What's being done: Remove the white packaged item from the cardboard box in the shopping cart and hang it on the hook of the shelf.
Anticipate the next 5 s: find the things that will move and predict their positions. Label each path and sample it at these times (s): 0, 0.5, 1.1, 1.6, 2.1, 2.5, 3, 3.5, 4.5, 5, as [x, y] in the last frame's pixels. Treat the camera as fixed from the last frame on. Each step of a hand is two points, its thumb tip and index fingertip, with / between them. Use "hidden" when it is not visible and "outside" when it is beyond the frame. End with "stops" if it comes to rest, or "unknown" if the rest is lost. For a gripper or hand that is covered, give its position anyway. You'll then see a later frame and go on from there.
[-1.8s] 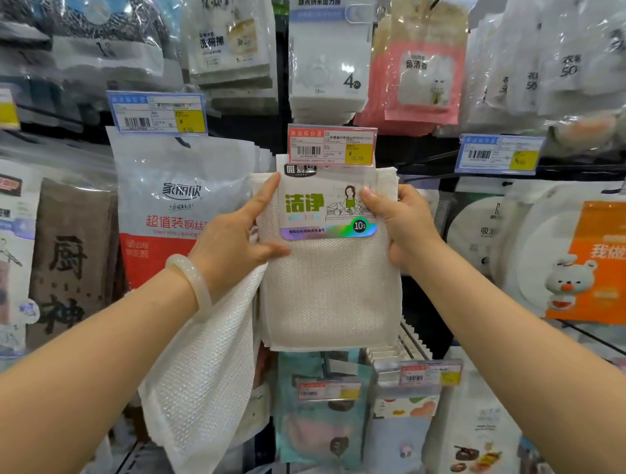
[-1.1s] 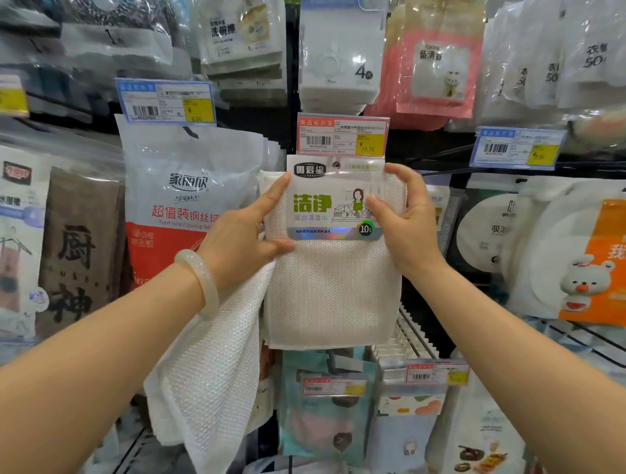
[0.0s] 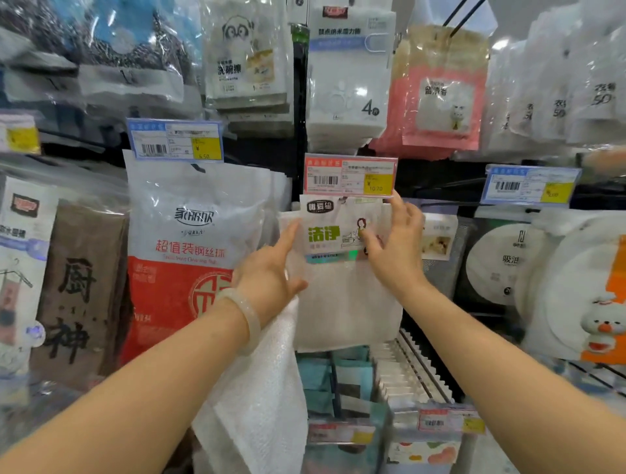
white cleaning cloth pack: [344, 278] [333, 268] [362, 220] hidden hidden hidden hidden hidden hidden hidden
white cleaning cloth pack: [256, 401] [252, 378] [341, 347] [350, 288] [341, 276] [342, 282] [339, 279] [333, 269] [332, 275] hidden
left hand: [307, 277]/[293, 213] [298, 276]/[274, 222] [315, 235]/[293, 217] [309, 247]/[307, 188] [300, 232]/[304, 186] [301, 236]/[299, 186] [304, 238]/[300, 196] [318, 262]/[311, 208] [264, 411]/[254, 328] unknown
right hand: [363, 229]/[383, 194] [306, 254]/[316, 237] [375, 282]/[380, 250] [372, 235]/[385, 195] [363, 216]/[379, 177] [364, 217]/[378, 178] [354, 235]/[380, 189] [329, 265]/[346, 213] [278, 392]/[282, 314] outside

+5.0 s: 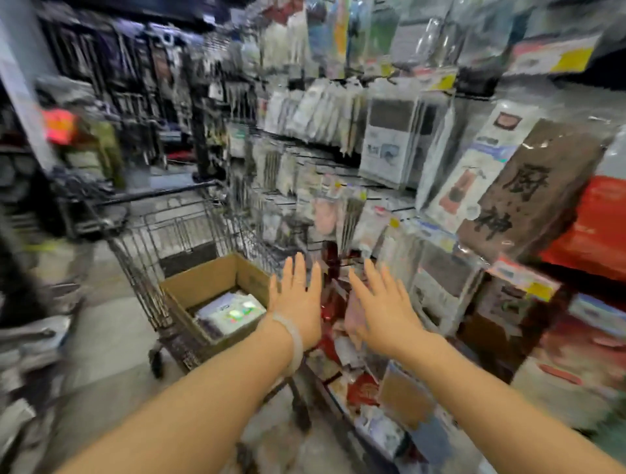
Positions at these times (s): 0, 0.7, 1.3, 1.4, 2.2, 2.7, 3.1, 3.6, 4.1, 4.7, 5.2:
white cleaning cloth pack: hidden hidden hidden hidden [225, 304] [227, 271] [245, 211] [341, 180] outside outside outside
white cleaning cloth pack: [235, 315] [235, 315] [243, 315] [245, 322] [243, 330] [240, 297] [246, 242] [324, 227] [546, 344] outside outside
left hand: [319, 310]/[315, 256] [222, 282]/[211, 256] [235, 316]/[214, 317] [239, 321]/[217, 327] [235, 325]/[223, 336] [235, 291]/[220, 299] [236, 237]/[232, 232] [321, 216]/[319, 205] [535, 295]/[538, 271] outside outside
right hand: [347, 316]/[348, 264] [246, 277]/[245, 253] [246, 304]/[252, 293] [246, 307]/[255, 298] [244, 314]/[250, 309] [246, 286]/[244, 280] [256, 246]/[259, 237] [351, 205]/[354, 210] outside outside outside

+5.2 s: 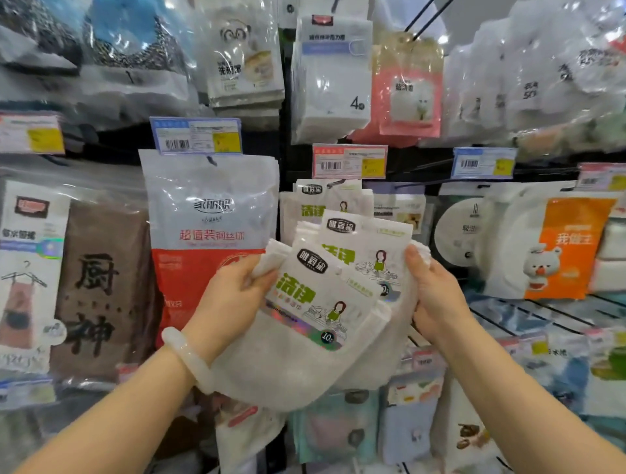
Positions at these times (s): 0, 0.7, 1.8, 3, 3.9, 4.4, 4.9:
white cleaning cloth pack: [370, 279] [360, 257] [360, 243] [356, 239] [345, 194] hidden hidden
white cleaning cloth pack: [293, 330] [289, 353] [297, 331] [303, 332] [334, 295] [343, 253] [339, 245]
left hand: [277, 269]/[289, 270] [327, 239]/[280, 191] [320, 224]/[289, 180] [324, 214]/[303, 173] [308, 201]/[306, 218] [317, 222]/[318, 184] [308, 210]/[306, 170]
right hand: [403, 247]/[391, 249] [388, 205]/[373, 208] [371, 221]/[378, 195] [367, 217]/[370, 188] [378, 238]/[370, 226] [375, 215]/[390, 190] [369, 199]/[382, 176]

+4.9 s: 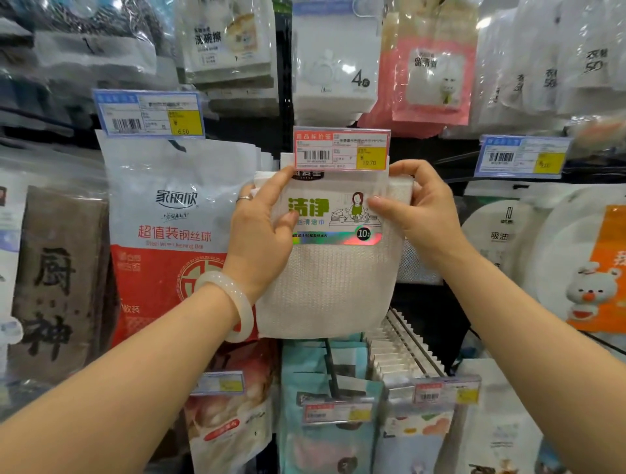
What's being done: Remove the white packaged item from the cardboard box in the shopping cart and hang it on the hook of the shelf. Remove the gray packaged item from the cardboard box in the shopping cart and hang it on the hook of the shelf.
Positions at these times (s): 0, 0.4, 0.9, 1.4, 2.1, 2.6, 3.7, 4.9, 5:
white cleaning cloth pack: [331, 252] [330, 261] [333, 266] [332, 254] [336, 263] [328, 256] stops
left hand: [290, 209]/[289, 159] [296, 219]/[294, 165] [300, 217]/[297, 169] [306, 244]/[298, 177] [308, 320]/[285, 264] [296, 379]/[289, 320] unknown
right hand: [365, 198]/[384, 170] [370, 205]/[384, 177] [364, 209]/[388, 160] [347, 238]/[366, 175] [352, 331]/[383, 267] [322, 348]/[326, 308] unknown

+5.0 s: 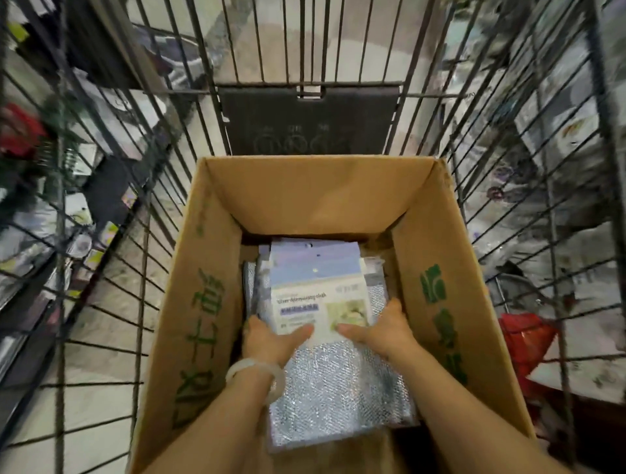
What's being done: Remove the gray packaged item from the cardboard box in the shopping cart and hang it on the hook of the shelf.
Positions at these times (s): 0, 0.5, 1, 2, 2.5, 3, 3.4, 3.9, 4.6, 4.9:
gray dishcloth pack with purple header: [315, 252] [319, 240] hidden hidden hidden hidden hidden hidden hidden hidden
gray dishcloth pack with blue header: [333, 354] [326, 366] hidden hidden hidden hidden hidden hidden hidden hidden
left hand: [313, 332]/[274, 321] [304, 340]/[250, 317] unknown
right hand: [334, 327]/[387, 298] [338, 341]/[382, 313] unknown

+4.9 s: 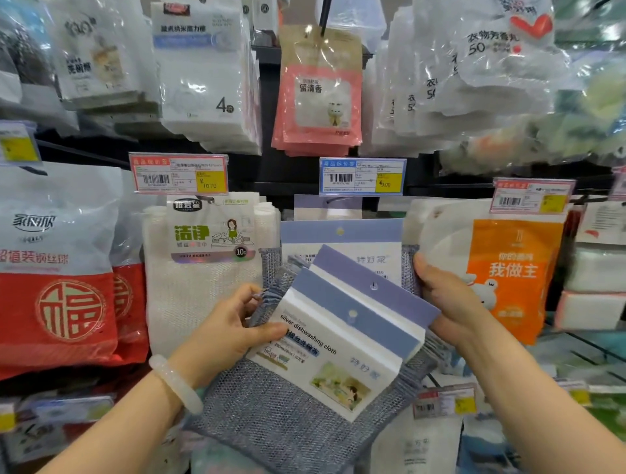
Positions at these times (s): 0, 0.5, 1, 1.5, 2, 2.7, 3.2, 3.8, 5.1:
gray dishcloth pack with blue header: [357, 259] [358, 251] [379, 231] [374, 222] [366, 221] [336, 248] [341, 249] hidden hidden
gray dishcloth pack with purple header: [374, 289] [364, 276] [391, 257] [382, 245] [373, 251] [329, 283] [319, 272] [330, 226] [370, 270]
gray dishcloth pack with blue header: [308, 381] [297, 365] [318, 342] [309, 332] [310, 341] [259, 356] [247, 356] [296, 336] [292, 337]
left hand: [286, 332]/[280, 301] [287, 307]/[275, 290] [311, 293]/[298, 272] [300, 284]/[293, 257] [298, 287]/[291, 266] [247, 313]/[236, 287] [241, 312]/[232, 284] [256, 276]/[251, 260] [279, 282]/[266, 261]
right hand: [410, 253]/[384, 258] [401, 265]/[382, 260] [421, 231]/[409, 235] [408, 215]/[398, 225] [400, 237]/[422, 219] [334, 242]/[327, 215] [320, 220]/[323, 224] [387, 279]/[369, 279] [418, 223]/[403, 224]

